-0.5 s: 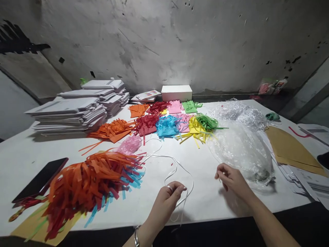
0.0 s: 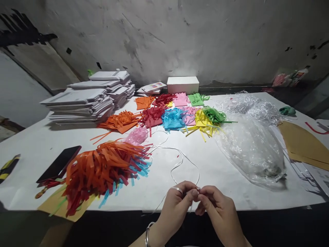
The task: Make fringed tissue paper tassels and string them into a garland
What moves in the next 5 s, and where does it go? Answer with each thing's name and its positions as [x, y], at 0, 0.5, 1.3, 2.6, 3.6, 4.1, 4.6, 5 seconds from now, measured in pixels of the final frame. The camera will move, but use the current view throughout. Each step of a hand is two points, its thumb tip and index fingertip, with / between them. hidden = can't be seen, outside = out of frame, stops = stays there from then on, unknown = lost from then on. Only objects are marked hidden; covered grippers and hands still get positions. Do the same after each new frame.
thin red needle: [198, 191] [196, 193] [195, 200] [194, 218] [194, 209] [197, 215] [195, 211] [197, 205]
left hand: [197, 187]/[197, 193] [186, 183]/[187, 190] [194, 192]/[193, 198] [196, 202]/[194, 217] [196, 195]/[199, 206] [196, 199]/[196, 215] [196, 195]/[196, 207] [198, 198]/[202, 204]
right hand: [200, 195]/[197, 197] [201, 200]/[197, 204] [199, 207]/[194, 209] [202, 206]/[198, 211] [199, 209]/[199, 215] [203, 203]/[199, 207] [204, 209]/[202, 202] [202, 210]/[199, 217]

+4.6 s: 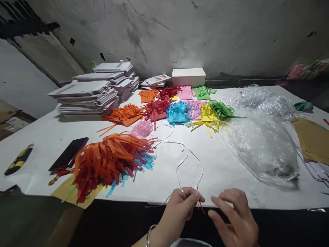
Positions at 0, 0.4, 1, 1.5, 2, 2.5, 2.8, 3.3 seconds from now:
thin red needle: [202, 207] [204, 201] [203, 203] [202, 203] [193, 198] [189, 192] [189, 190] [197, 198]
left hand: [202, 191]/[202, 203] [205, 195]/[208, 200] [205, 200]/[207, 213] [205, 203]/[205, 217] [200, 199]/[202, 214] [191, 188]/[194, 197] [190, 186]/[192, 197] [200, 194]/[199, 207]
right hand: [212, 206]/[210, 198] [208, 206]/[206, 213] [210, 207]/[207, 216] [208, 209]/[206, 216] [188, 218]/[185, 203] [203, 207]/[198, 213] [202, 207]/[197, 214] [199, 199]/[197, 202]

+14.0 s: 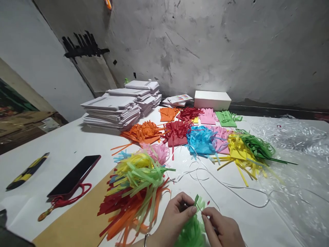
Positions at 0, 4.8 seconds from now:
white ribbon string: [216, 187] [231, 208]
thin red needle: [201, 211] [211, 229]
green tissue tassel: [192, 228] [188, 236]
yellow tissue tassel: [138, 165] outside
left hand: [198, 209]/[191, 206] [185, 234]/[189, 222]
right hand: [203, 216]/[200, 219] [211, 240]/[204, 235]

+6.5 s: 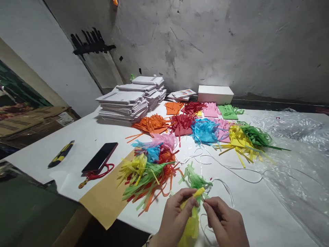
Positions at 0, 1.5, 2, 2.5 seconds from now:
thin red needle: [203, 200] [281, 186] hidden hidden
yellow tissue tassel: [192, 220] [202, 216] stops
pink tissue tassel: [162, 142] [162, 142] [165, 136] [195, 210]
left hand: [196, 197]/[197, 193] [192, 195]/[199, 189] [169, 123]/[171, 122] [205, 180]/[201, 187]
right hand: [204, 205]/[202, 211] [280, 183]/[278, 183] unknown

